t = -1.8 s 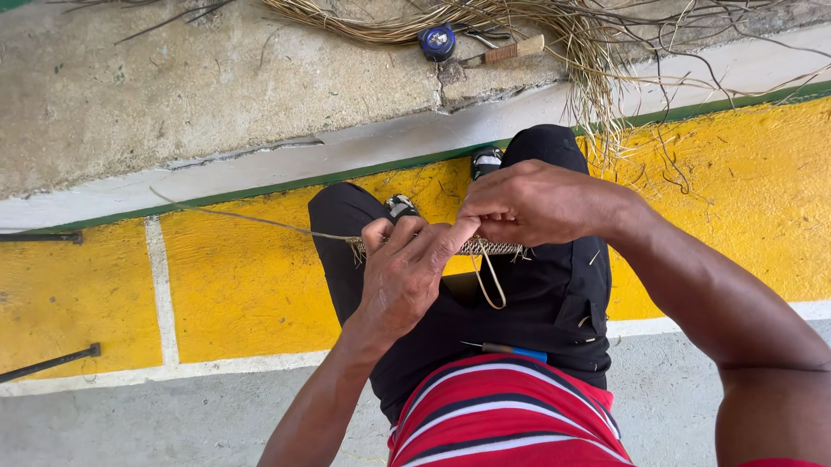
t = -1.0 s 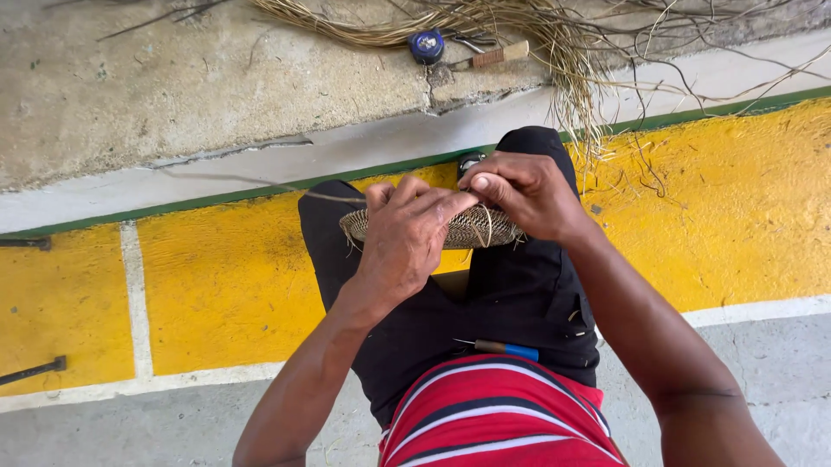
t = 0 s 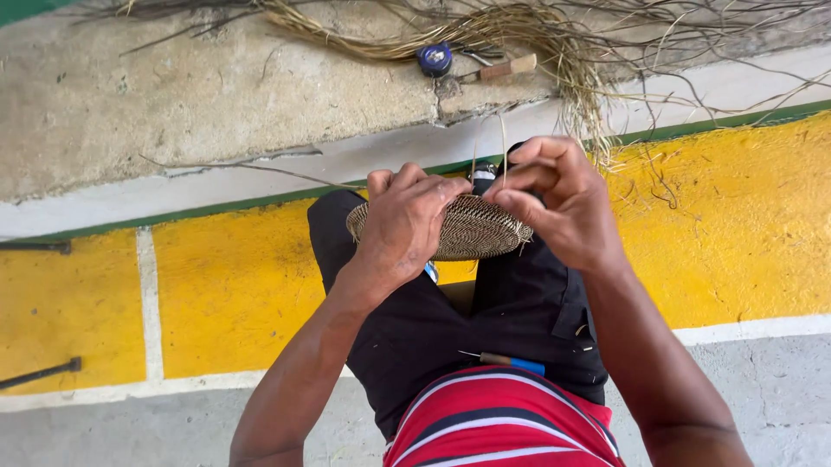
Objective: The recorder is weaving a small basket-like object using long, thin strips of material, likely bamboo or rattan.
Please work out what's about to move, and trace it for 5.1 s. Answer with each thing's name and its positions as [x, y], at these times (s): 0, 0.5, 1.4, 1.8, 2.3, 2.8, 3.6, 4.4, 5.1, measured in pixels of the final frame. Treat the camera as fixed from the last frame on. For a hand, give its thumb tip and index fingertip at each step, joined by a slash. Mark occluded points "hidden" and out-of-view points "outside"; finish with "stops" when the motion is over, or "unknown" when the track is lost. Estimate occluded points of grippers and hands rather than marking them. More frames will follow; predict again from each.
round woven basket: [444, 227] [441, 229] [446, 240] [448, 239] [453, 244] [456, 233] [463, 223] [440, 226] [445, 225]
thin pale weaving strip: [504, 145] [521, 151] [507, 272] [496, 276] [499, 278] [491, 223] [478, 150] [517, 159] [490, 216]
left hand: [449, 204]/[467, 184] [449, 205]/[467, 181] [449, 239]/[467, 209] [456, 246]/[462, 229] [459, 242]/[457, 230] [462, 224]/[467, 206] [460, 202]/[467, 187] [450, 193]/[466, 171] [454, 209]/[472, 188]
right hand: [507, 202]/[511, 180] [482, 216]/[485, 206] [476, 226]/[464, 216] [481, 225]/[480, 220] [474, 239]/[469, 230] [477, 195]/[474, 200] [493, 18]/[473, 38] [480, 196]/[484, 189] [475, 184]/[464, 181]

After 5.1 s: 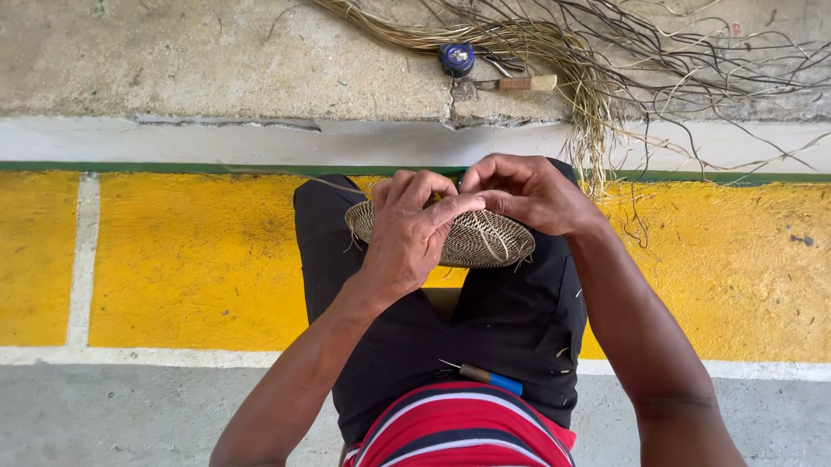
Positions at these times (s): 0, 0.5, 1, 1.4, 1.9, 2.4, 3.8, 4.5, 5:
round woven basket: [448, 233] [444, 239] [447, 234] [443, 239] [443, 234] [444, 233] [446, 235] [445, 240] [437, 264]
thin pale weaving strip: [490, 231] [476, 155] [476, 206] [463, 147] [497, 160] [521, 176] [462, 186] [455, 173] [472, 228]
left hand: [457, 219]/[482, 201] [462, 214]/[477, 203] [460, 210]/[474, 201] [456, 207]/[471, 203] [451, 212]/[469, 189] [452, 210]/[469, 186] [445, 216]/[465, 205] [411, 231]/[409, 212] [437, 303]/[428, 278]
right hand: [479, 197]/[468, 191] [497, 126]/[488, 123] [478, 175]/[470, 178] [468, 90]/[485, 119] [497, 224]/[504, 203] [483, 211]/[489, 205] [458, 145]/[481, 167] [493, 216]/[494, 194] [496, 290]/[493, 276]

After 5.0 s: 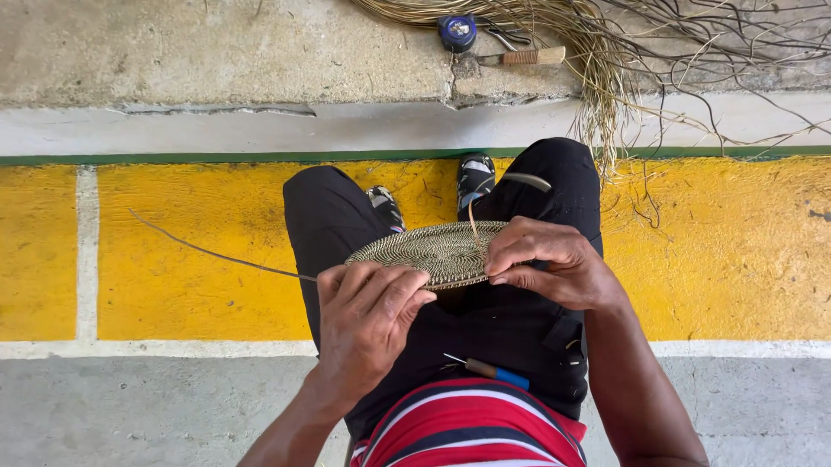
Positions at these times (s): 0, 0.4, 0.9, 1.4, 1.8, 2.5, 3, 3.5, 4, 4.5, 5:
round woven basket: [435, 256] [444, 252] [429, 254] [444, 245] [434, 251] [421, 252] [417, 244] [436, 243] [450, 222] stops
thin pale weaving strip: [473, 218] [463, 206] [462, 204] [469, 191] [466, 191] hidden hidden [471, 217] [482, 140] [504, 136] [516, 186]
left hand: [435, 297]/[425, 272] [435, 272]/[411, 248] [459, 290]/[423, 274] [457, 286]/[435, 266] [427, 292]/[418, 272] [424, 281]/[393, 268] [435, 278]/[404, 276] [441, 267]/[442, 252] [476, 187]/[467, 179] [460, 197]/[467, 186] [458, 185]/[490, 167]
right hand: [496, 283]/[494, 268] [497, 286]/[492, 274] [490, 287]/[479, 274] [489, 283]/[476, 274] [489, 282]/[478, 267] [470, 284]/[449, 271] [470, 275]/[453, 258] [501, 265]/[501, 237] [513, 165]/[504, 159] [498, 154]/[498, 173] [510, 216]/[510, 210]

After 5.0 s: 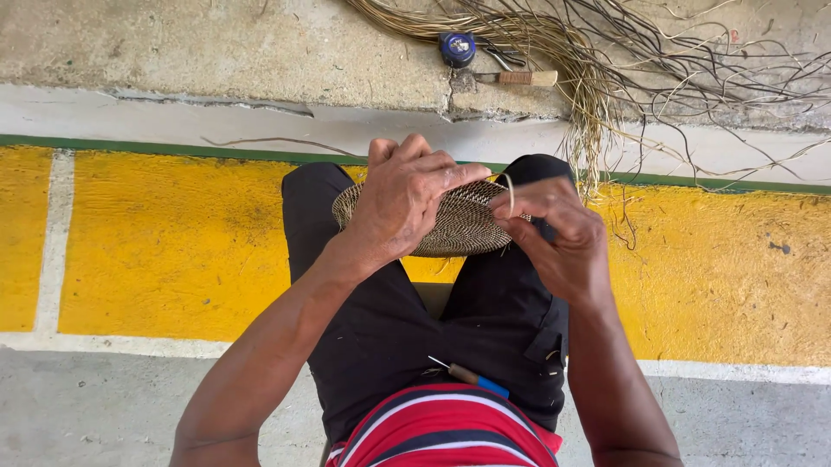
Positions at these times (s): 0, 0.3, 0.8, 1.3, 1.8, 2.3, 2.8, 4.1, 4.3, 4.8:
thin pale weaving strip: [509, 189] [519, 177] [519, 178] [504, 196] [495, 219] [483, 163] [469, 174] [500, 187] [495, 195] [478, 224]
left hand: [453, 186]/[486, 170] [450, 185]/[483, 169] [449, 187]/[483, 171] [451, 191]/[483, 174] [450, 202]/[481, 186] [451, 212]/[489, 194] [458, 203]/[467, 193] [446, 198]/[475, 181] [446, 196]/[476, 181] [450, 213]/[484, 198]
right hand: [502, 219]/[502, 211] [489, 201]/[502, 198] [489, 195]/[500, 191] [475, 204]/[481, 192] [494, 205]/[485, 192] [502, 135]/[493, 135] [475, 119]/[501, 151] [477, 211]/[488, 198] [473, 206]/[478, 196] [475, 203]/[465, 190]

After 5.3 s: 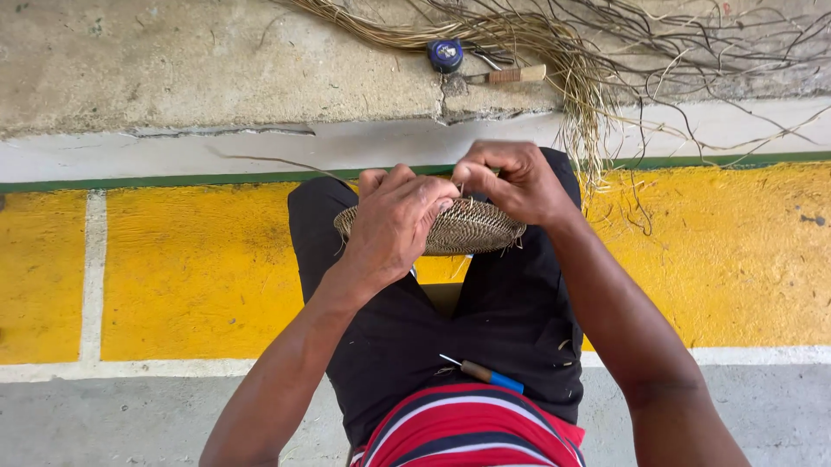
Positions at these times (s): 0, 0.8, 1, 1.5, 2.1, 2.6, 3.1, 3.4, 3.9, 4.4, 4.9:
round woven basket: [435, 227] [434, 228] [434, 230] [433, 228] [432, 228] [436, 235] [436, 234] [438, 234] [432, 245] [426, 240] [429, 250]
thin pale weaving strip: [462, 189] [481, 209] [476, 204] [489, 201] [485, 191] [478, 227] [458, 202] [453, 204] [468, 204] [484, 203] [479, 216]
left hand: [445, 205]/[454, 192] [443, 208]/[458, 188] [443, 210]/[463, 187] [442, 210]/[464, 188] [441, 208]/[462, 187] [447, 225]/[471, 208] [447, 224]/[449, 210] [447, 229]/[449, 214] [420, 254]/[419, 237] [442, 287]/[433, 271] [439, 286]/[405, 272]
right hand: [459, 172]/[459, 180] [521, 233]/[499, 223] [500, 242]/[498, 224] [491, 227]/[492, 214] [465, 214]/[471, 204] [473, 203]/[460, 193] [466, 172]/[451, 159] [427, 173]/[464, 176] [474, 224]/[478, 218] [468, 269]/[478, 256] [477, 281]/[468, 266]

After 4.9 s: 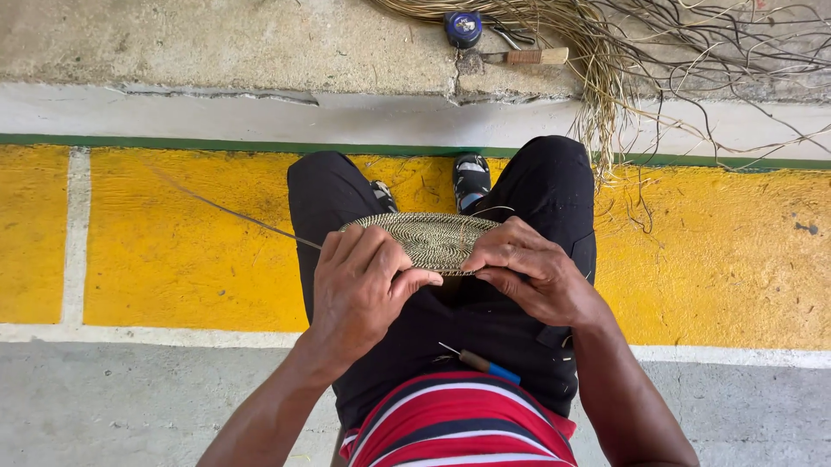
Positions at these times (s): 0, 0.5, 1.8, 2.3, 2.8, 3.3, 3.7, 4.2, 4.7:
round woven basket: [431, 243] [427, 238] [443, 213] [443, 217] [442, 221] [435, 245] [441, 238] [451, 230] [451, 231]
thin pale weaving strip: [488, 210] [488, 200] [503, 195] [505, 183] [497, 193] [479, 271] [489, 237] [501, 196] [513, 157]
left hand: [440, 282]/[405, 265] [449, 271]/[412, 272] [454, 195]/[480, 171] [453, 195]/[480, 171] [451, 202]/[478, 179] [448, 266]/[447, 255] [472, 221]/[477, 215] [477, 191]/[481, 189] [477, 191]/[484, 190]
right hand: [479, 279]/[472, 263] [484, 270]/[475, 258] [504, 230]/[506, 212] [486, 204]/[496, 195] [482, 201]/[491, 194] [473, 255]/[461, 247] [500, 211]/[491, 209] [502, 170]/[494, 164] [507, 126]/[520, 148]

